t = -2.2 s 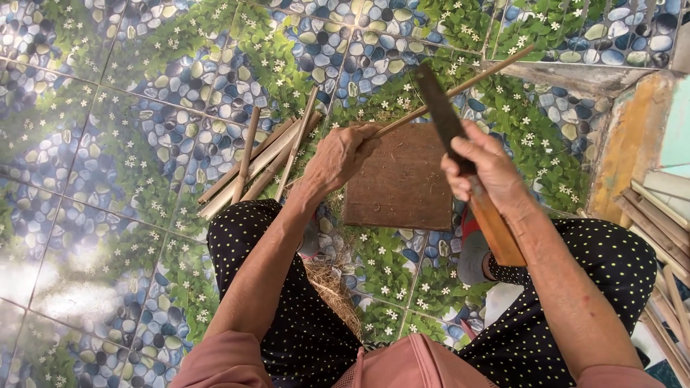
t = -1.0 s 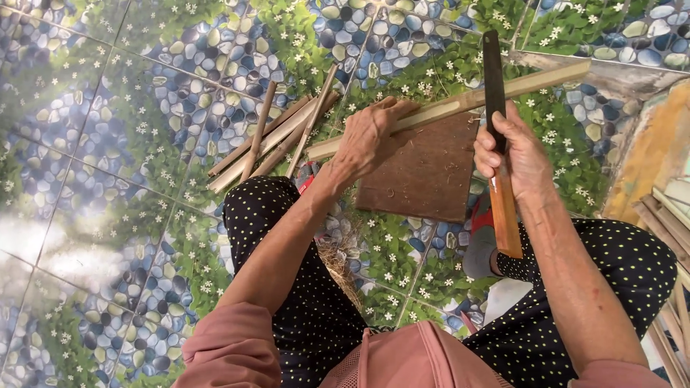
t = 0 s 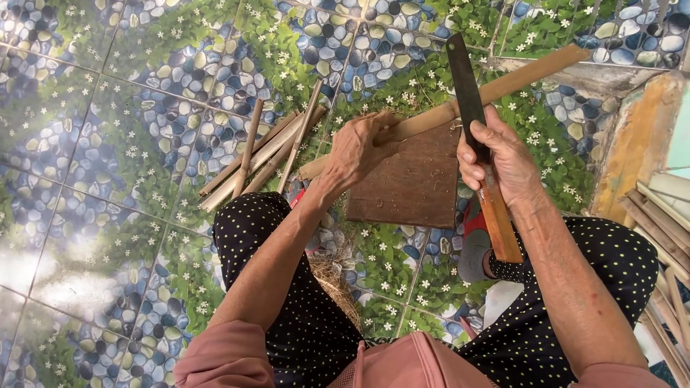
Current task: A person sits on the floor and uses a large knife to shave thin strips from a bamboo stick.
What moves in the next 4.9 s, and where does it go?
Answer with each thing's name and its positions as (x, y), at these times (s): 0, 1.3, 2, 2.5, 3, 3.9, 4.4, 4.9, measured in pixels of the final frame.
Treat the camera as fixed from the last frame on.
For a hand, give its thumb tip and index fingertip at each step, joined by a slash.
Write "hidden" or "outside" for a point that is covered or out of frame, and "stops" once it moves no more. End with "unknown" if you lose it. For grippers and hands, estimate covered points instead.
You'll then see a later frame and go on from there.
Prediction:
large knife with wooden handle: (482, 149) (482, 149) (495, 136) (491, 134) (475, 143) (472, 140) (471, 148) (469, 150)
split bamboo stick: (442, 113) (409, 109) (418, 129) (426, 128) (420, 124) (429, 128) (429, 126) (406, 124)
left hand: (401, 144)/(402, 125) (400, 131)/(408, 117) (405, 147)/(417, 137) (407, 148)/(421, 136) (403, 143)/(416, 130) (405, 164)/(421, 134) (406, 150)/(407, 140) (407, 143)/(401, 123)
right hand: (471, 125)/(468, 99) (486, 110)/(453, 129) (485, 116)/(487, 119) (474, 117)/(478, 132) (462, 128)/(464, 143) (464, 128)/(466, 141) (461, 134)/(460, 128) (466, 128)/(448, 119)

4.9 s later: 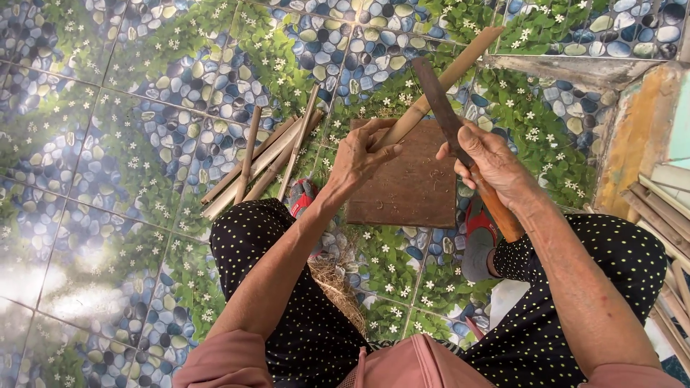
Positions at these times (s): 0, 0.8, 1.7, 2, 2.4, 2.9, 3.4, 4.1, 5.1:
large knife with wooden handle: (465, 151) (452, 180) (514, 154) (545, 146) (462, 178) (546, 134) (451, 183) (535, 133) (482, 162)
split bamboo stick: (401, 127) (400, 131) (392, 133) (378, 120) (398, 125) (387, 131) (399, 118) (389, 122) (386, 133)
left hand: (403, 146)/(396, 126) (404, 146)/(397, 123) (391, 154)/(391, 130) (377, 139)/(375, 117) (394, 146)/(394, 127) (384, 153)/(384, 128) (389, 132)/(389, 141) (381, 132)/(377, 142) (387, 145)/(382, 140)
right hand: (461, 130)/(442, 120) (433, 148)/(427, 119) (505, 118)/(500, 85) (541, 111)/(537, 69) (450, 148)/(439, 116) (550, 98)/(552, 61) (438, 150)/(431, 114) (541, 102)/(535, 74) (473, 130)/(468, 99)

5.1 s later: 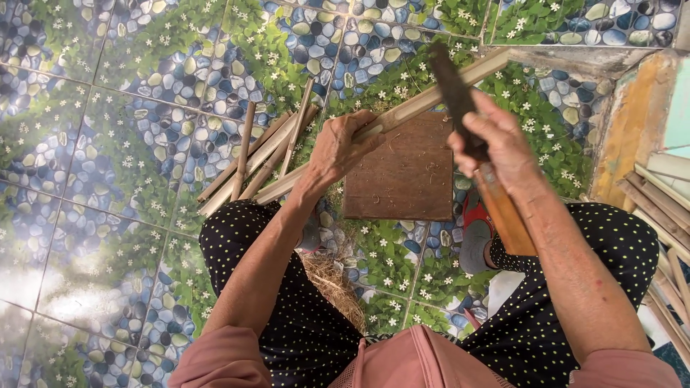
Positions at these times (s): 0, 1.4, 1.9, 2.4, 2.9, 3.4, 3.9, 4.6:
large knife with wooden handle: (479, 153) (504, 149) (466, 166) (552, 124) (443, 180) (508, 137) (440, 178) (474, 159)
split bamboo stick: (382, 125) (376, 126) (391, 124) (378, 123) (384, 118) (374, 126) (392, 115) (391, 123)
left hand: (383, 137)/(378, 133) (380, 140)/(386, 104) (387, 146)/(394, 117) (371, 145)/(377, 113) (385, 137)/(382, 109) (379, 139)/(378, 114) (391, 136)/(389, 119) (389, 141)/(388, 125)
right hand: (469, 120)/(464, 89) (490, 117)/(483, 81) (451, 135)/(442, 100) (555, 87)/(552, 54) (426, 150)/(415, 117) (504, 99)/(503, 64) (422, 149)/(414, 111) (457, 129)/(453, 93)

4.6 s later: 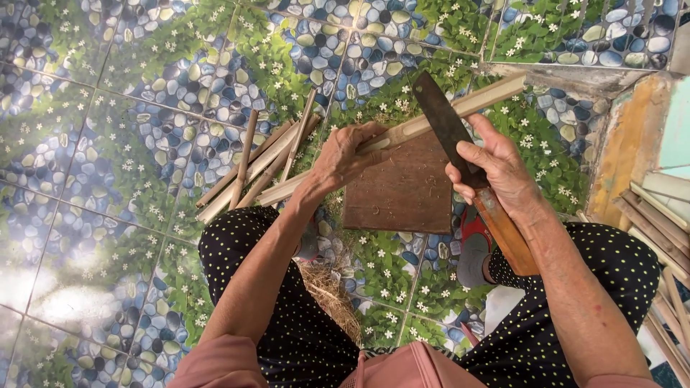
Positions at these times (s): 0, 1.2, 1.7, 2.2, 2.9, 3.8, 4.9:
large knife with wooden handle: (473, 176) (446, 188) (511, 153) (447, 188) (461, 176) (510, 150) (451, 184)
split bamboo stick: (392, 137) (389, 131) (380, 136) (387, 125) (382, 128) (363, 114) (413, 121)
left hand: (390, 154)/(389, 139) (393, 153)/(380, 151) (375, 155)/(378, 129) (384, 151)/(372, 132) (380, 142)/(372, 130) (349, 121)/(358, 113) (370, 144)/(374, 132)
right hand: (457, 146)/(454, 110) (432, 160)/(423, 124) (500, 125)/(499, 84) (431, 160)/(418, 127) (445, 147)/(437, 110) (503, 124)/(493, 86) (435, 153)/(423, 148)

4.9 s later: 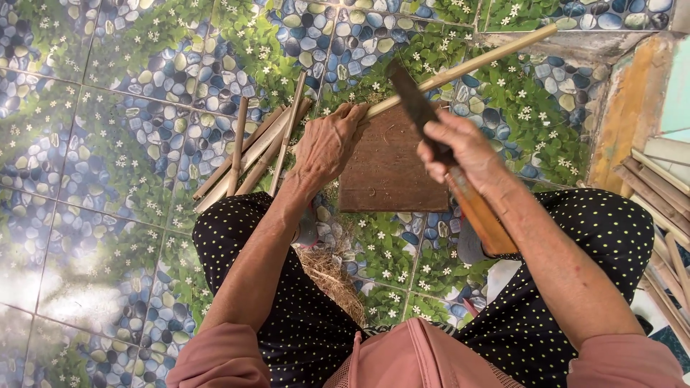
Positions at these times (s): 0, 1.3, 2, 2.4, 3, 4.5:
large knife with wooden handle: (446, 160) (442, 160) (467, 146) (487, 128) (541, 113) (458, 144)
split bamboo stick: (404, 96) (404, 97) (399, 95) (394, 93) (385, 93) (426, 79)
left hand: (362, 123)/(366, 111) (366, 121)/(372, 108) (347, 120)/(362, 107) (356, 119)/(357, 109) (346, 123)/(346, 107) (371, 121)/(360, 125)
right hand: (428, 128)/(416, 123) (422, 124)/(413, 132) (448, 109)/(439, 114) (479, 91)/(470, 94) (542, 66)/(531, 68) (442, 110)/(428, 116)

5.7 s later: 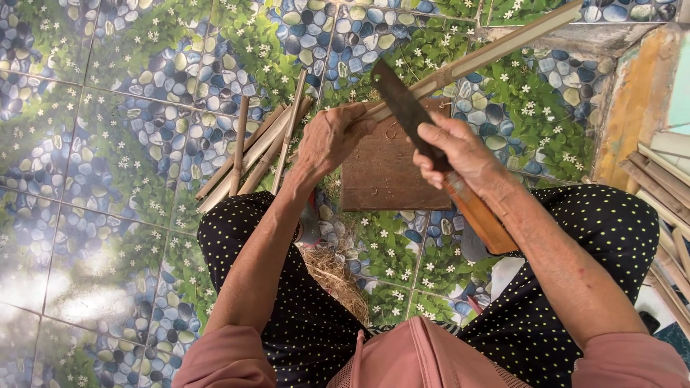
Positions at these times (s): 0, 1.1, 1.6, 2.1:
large knife with wooden handle: (439, 160) (481, 133) (536, 110) (498, 124)
split bamboo stick: (433, 83) (409, 88) (388, 103) (410, 79)
left hand: (375, 125)/(363, 126) (362, 128)/(357, 122) (345, 134)/(323, 145) (354, 115)/(351, 113)
right hand: (424, 127)/(411, 141) (472, 91)/(461, 107) (529, 68)/(519, 75) (490, 88)/(475, 69)

